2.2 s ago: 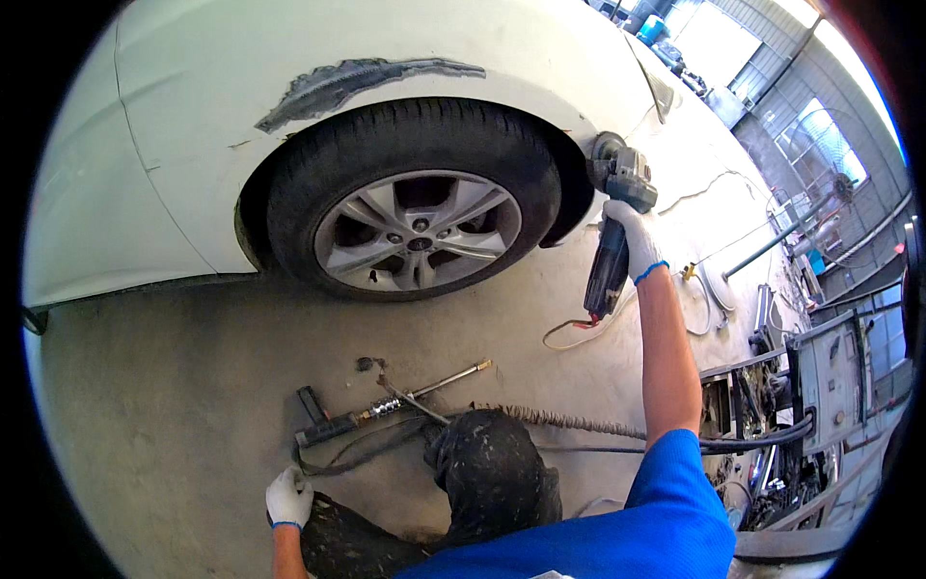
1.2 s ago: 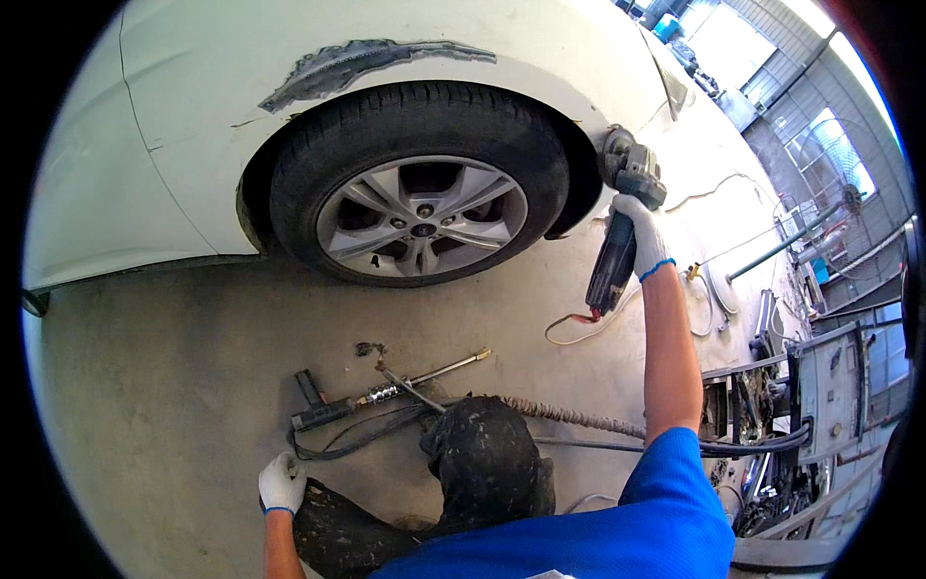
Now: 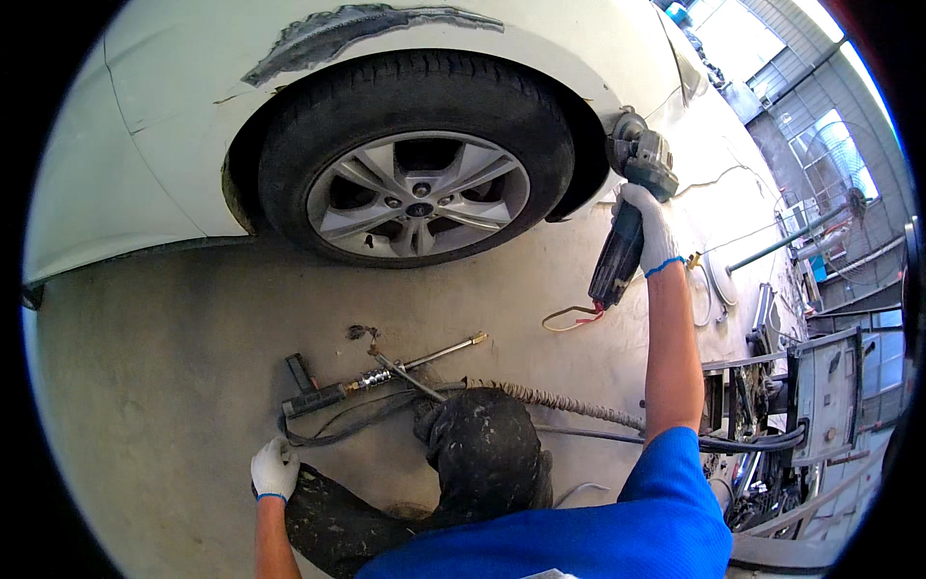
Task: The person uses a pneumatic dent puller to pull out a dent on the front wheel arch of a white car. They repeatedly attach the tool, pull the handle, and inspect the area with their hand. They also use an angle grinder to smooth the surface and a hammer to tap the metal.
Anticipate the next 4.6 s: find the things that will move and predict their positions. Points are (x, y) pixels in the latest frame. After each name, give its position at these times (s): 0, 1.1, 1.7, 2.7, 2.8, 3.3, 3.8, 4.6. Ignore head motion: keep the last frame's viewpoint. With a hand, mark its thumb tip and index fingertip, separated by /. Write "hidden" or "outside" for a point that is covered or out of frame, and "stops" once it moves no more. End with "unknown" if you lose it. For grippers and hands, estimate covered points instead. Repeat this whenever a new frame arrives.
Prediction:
angle grinder: (637, 198) (486, 302) (494, 303) (492, 293) (492, 292) (493, 290) (491, 291) (495, 273)
ground cable with metal clamp: (394, 366) (384, 362) (422, 348) (446, 358) (446, 358) (446, 359) (444, 359) (433, 336)
left hand: (294, 456)/(285, 446) (364, 330)/(366, 344) (427, 359)/(417, 359) (442, 371)/(430, 370) (442, 370)/(431, 368) (442, 371)/(430, 368) (441, 369)/(428, 368) (430, 330)/(435, 334)
right hand: (628, 187)/(628, 190) (475, 306)/(480, 302) (489, 321)/(492, 308) (493, 313)/(499, 303) (492, 313)/(499, 303) (495, 312)/(504, 302) (495, 311)/(502, 300) (497, 295)/(499, 282)

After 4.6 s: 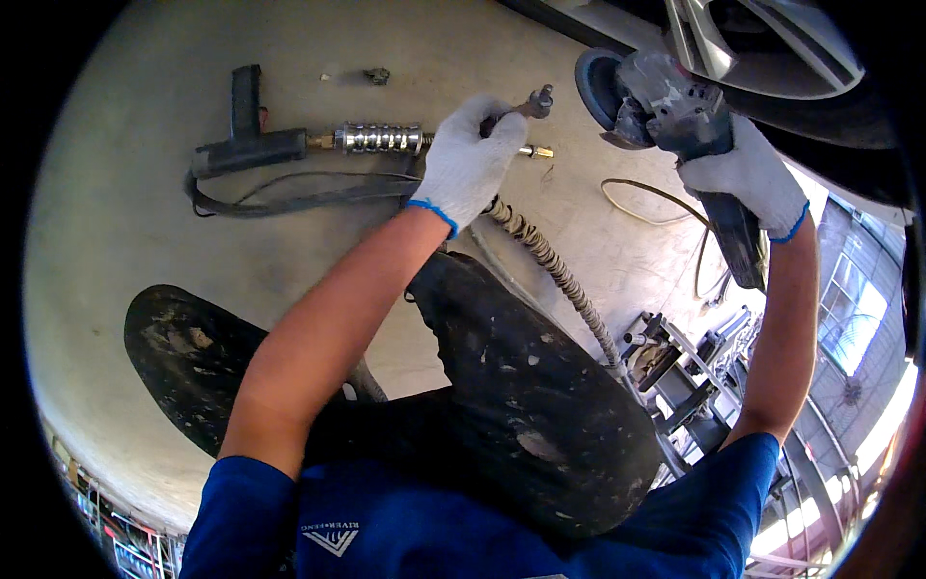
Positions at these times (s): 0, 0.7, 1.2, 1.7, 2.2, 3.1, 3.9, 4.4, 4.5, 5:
angle grinder: (700, 136) (702, 129) (696, 127) (697, 132) (691, 150) (668, 149) (669, 145) (677, 129) (675, 125) (675, 120)
ground cable with metal clamp: (499, 123) (520, 136) (522, 140) (509, 139) (503, 133) (497, 123) (495, 119) (501, 114) (492, 113) (485, 109)
left hand: (514, 119)/(513, 127) (544, 136)/(522, 149) (543, 140)/(522, 147) (532, 137)/(525, 142) (523, 131)/(524, 134) (509, 117)/(515, 122) (507, 114)/(510, 122) (522, 107)/(509, 114) (513, 108)/(506, 115) (503, 103)/(503, 113)
right hand: (686, 172)/(681, 145) (696, 166)/(689, 133) (690, 172)/(689, 132) (696, 177)/(686, 136) (685, 185)/(677, 158) (660, 186)/(644, 157) (658, 181)/(651, 154) (657, 163)/(664, 105) (655, 155)/(668, 101) (652, 144)/(660, 94)

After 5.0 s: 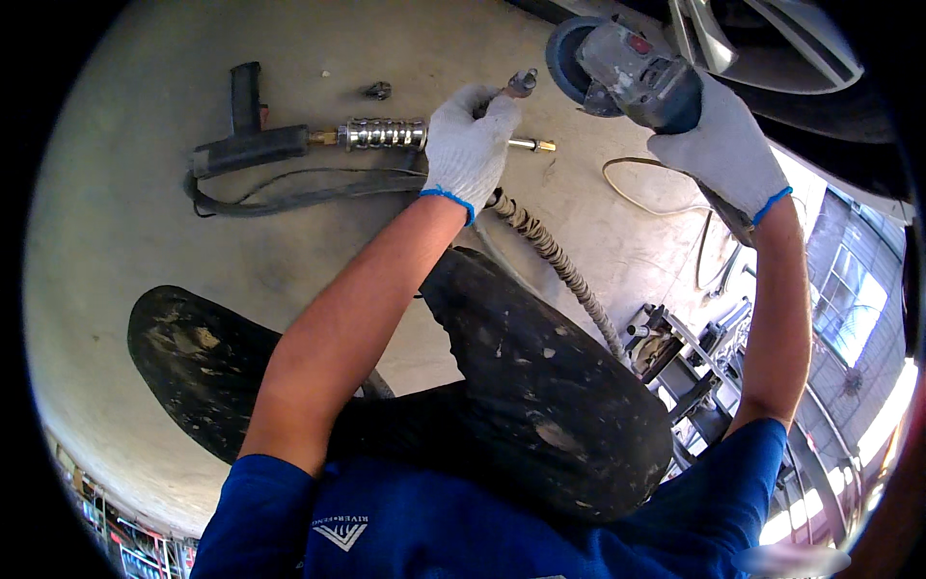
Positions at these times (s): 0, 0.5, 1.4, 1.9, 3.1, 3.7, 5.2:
angle grinder: (677, 113) (656, 133) (634, 171) (640, 178) (691, 117) (717, 100) (656, 86)
slide-hammer dent puller gun: (383, 135) (383, 135) (387, 134) (353, 97) (262, 210) (282, 212) (265, 193)
ground cable with metal clamp: (489, 104) (466, 99) stops
left hand: (508, 98)/(508, 108) (497, 204)/(484, 178) (414, 146)/(414, 107) (395, 99)/(388, 92) (301, 170)/(290, 169) (323, 175)/(308, 175) (308, 138)/(293, 164)
right hand: (655, 136)/(661, 88) (632, 142)/(637, 138) (616, 163)/(638, 165) (624, 174)/(637, 168) (674, 170)/(662, 101) (713, 132)/(685, 95) (648, 107)/(614, 71)

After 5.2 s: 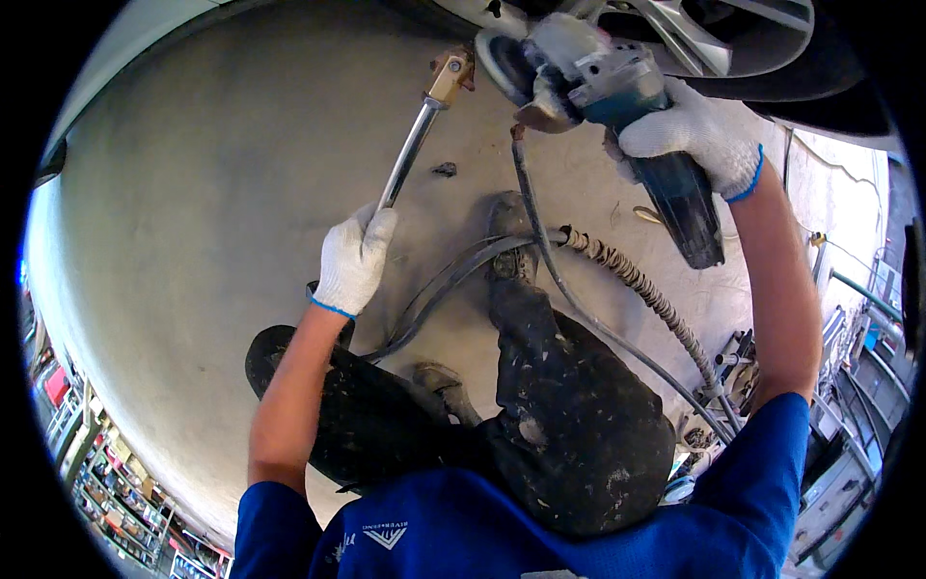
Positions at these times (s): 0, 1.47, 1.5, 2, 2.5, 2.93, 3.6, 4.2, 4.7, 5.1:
angle grinder: (639, 119) (679, 94) (676, 90) (681, 86) (668, 114) (661, 116) (631, 172) (601, 174) (632, 189) (660, 160)
slide-hammer dent puller gun: (362, 255) (378, 257) (378, 259) (375, 254) (366, 277) (367, 275) (347, 213) stops
left hand: (391, 212)/(382, 231) (421, 213)/(396, 230) (422, 213)/(396, 230) (417, 212)/(396, 227) (396, 207)/(377, 252) (395, 204)/(378, 251) (395, 174)/(385, 154) (573, 267)/(567, 206) (537, 269)/(539, 219) (464, 280)/(451, 237)
right hand: (628, 143)/(609, 115) (678, 132)/(664, 89) (677, 131)/(662, 88) (673, 116)/(658, 77) (674, 143)/(630, 114) (664, 150)/(626, 125) (613, 185)/(618, 172) (583, 170)/(591, 170) (630, 168)/(633, 170) (670, 134)/(673, 146)

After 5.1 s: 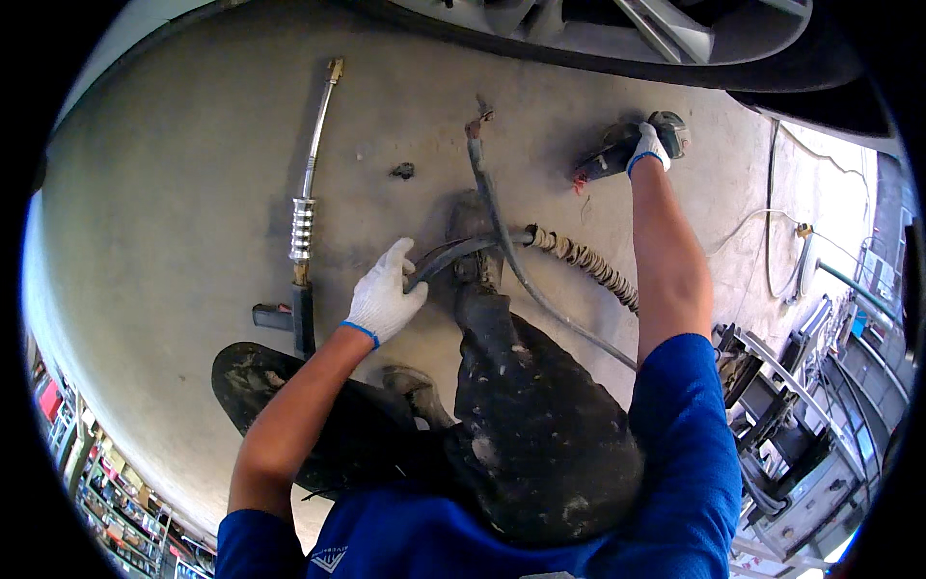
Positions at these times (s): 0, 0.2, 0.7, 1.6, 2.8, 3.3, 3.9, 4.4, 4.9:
angle grinder: (631, 149) (622, 145) (630, 151) (650, 219) (639, 191) stops
slide-hammer dent puller gun: (302, 229) (302, 229) (302, 229) (302, 229) (302, 229) (292, 237) (308, 230) (310, 224) (286, 306)
ground cable with metal clamp: (477, 159) (477, 159) (477, 159) (477, 159) (477, 159) (456, 159) (448, 165) (474, 163) (474, 163)
left hand: (422, 287)/(407, 243) (409, 284)/(392, 244) (417, 289)/(403, 248) (395, 289)/(383, 257) (373, 297)/(366, 280) (313, 288)/(305, 267) (329, 260)/(309, 258) (325, 247)/(315, 261) (323, 317)/(320, 323)
right hand: (642, 121)/(645, 134) (633, 120)/(638, 137) (639, 127)/(649, 136) (677, 195)/(669, 193) (571, 198)/(567, 197) (496, 121)/(467, 137) (482, 109)/(467, 133) (389, 151)/(407, 126) (246, 127)/(253, 145)

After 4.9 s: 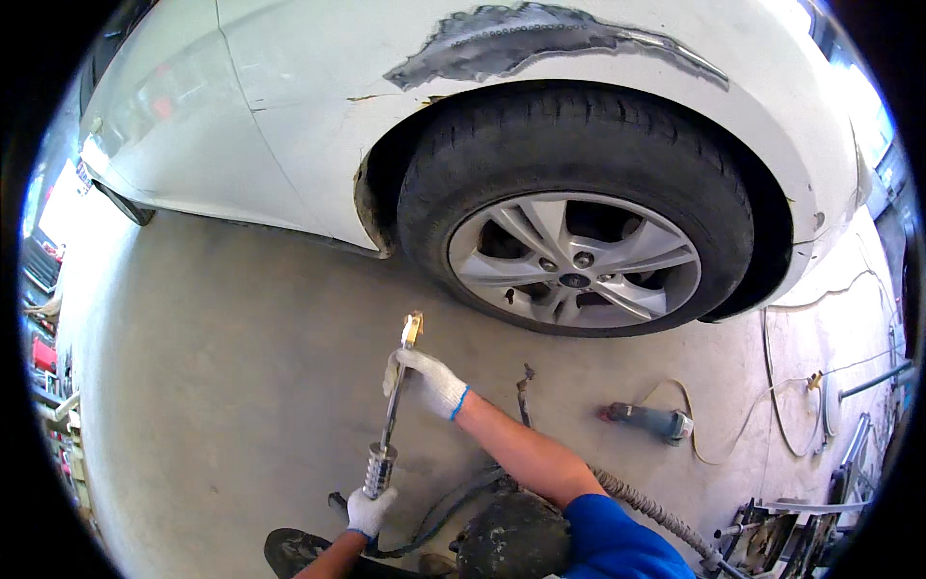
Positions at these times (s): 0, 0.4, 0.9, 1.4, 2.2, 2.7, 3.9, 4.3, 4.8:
slide-hammer dent puller gun: (379, 469) (399, 471) (403, 480) (378, 477) (363, 495) (363, 506) (372, 511) (353, 489) (328, 504)
left hand: (393, 492)/(386, 497) (365, 508)/(350, 505) (373, 501)/(376, 506) (347, 536)/(363, 546) (329, 549)/(354, 565) (335, 562)/(352, 576) (334, 561)/(357, 578) (335, 570)/outside outside
right hand: (399, 354)/(398, 365) (431, 357)/(450, 380) (442, 340)/(446, 353) (497, 52)/(506, 75) (567, 32)/(538, 43) (565, 34)/(535, 48) (565, 31)/(526, 40) (637, 120)/(584, 120) (547, 371)/(559, 377)

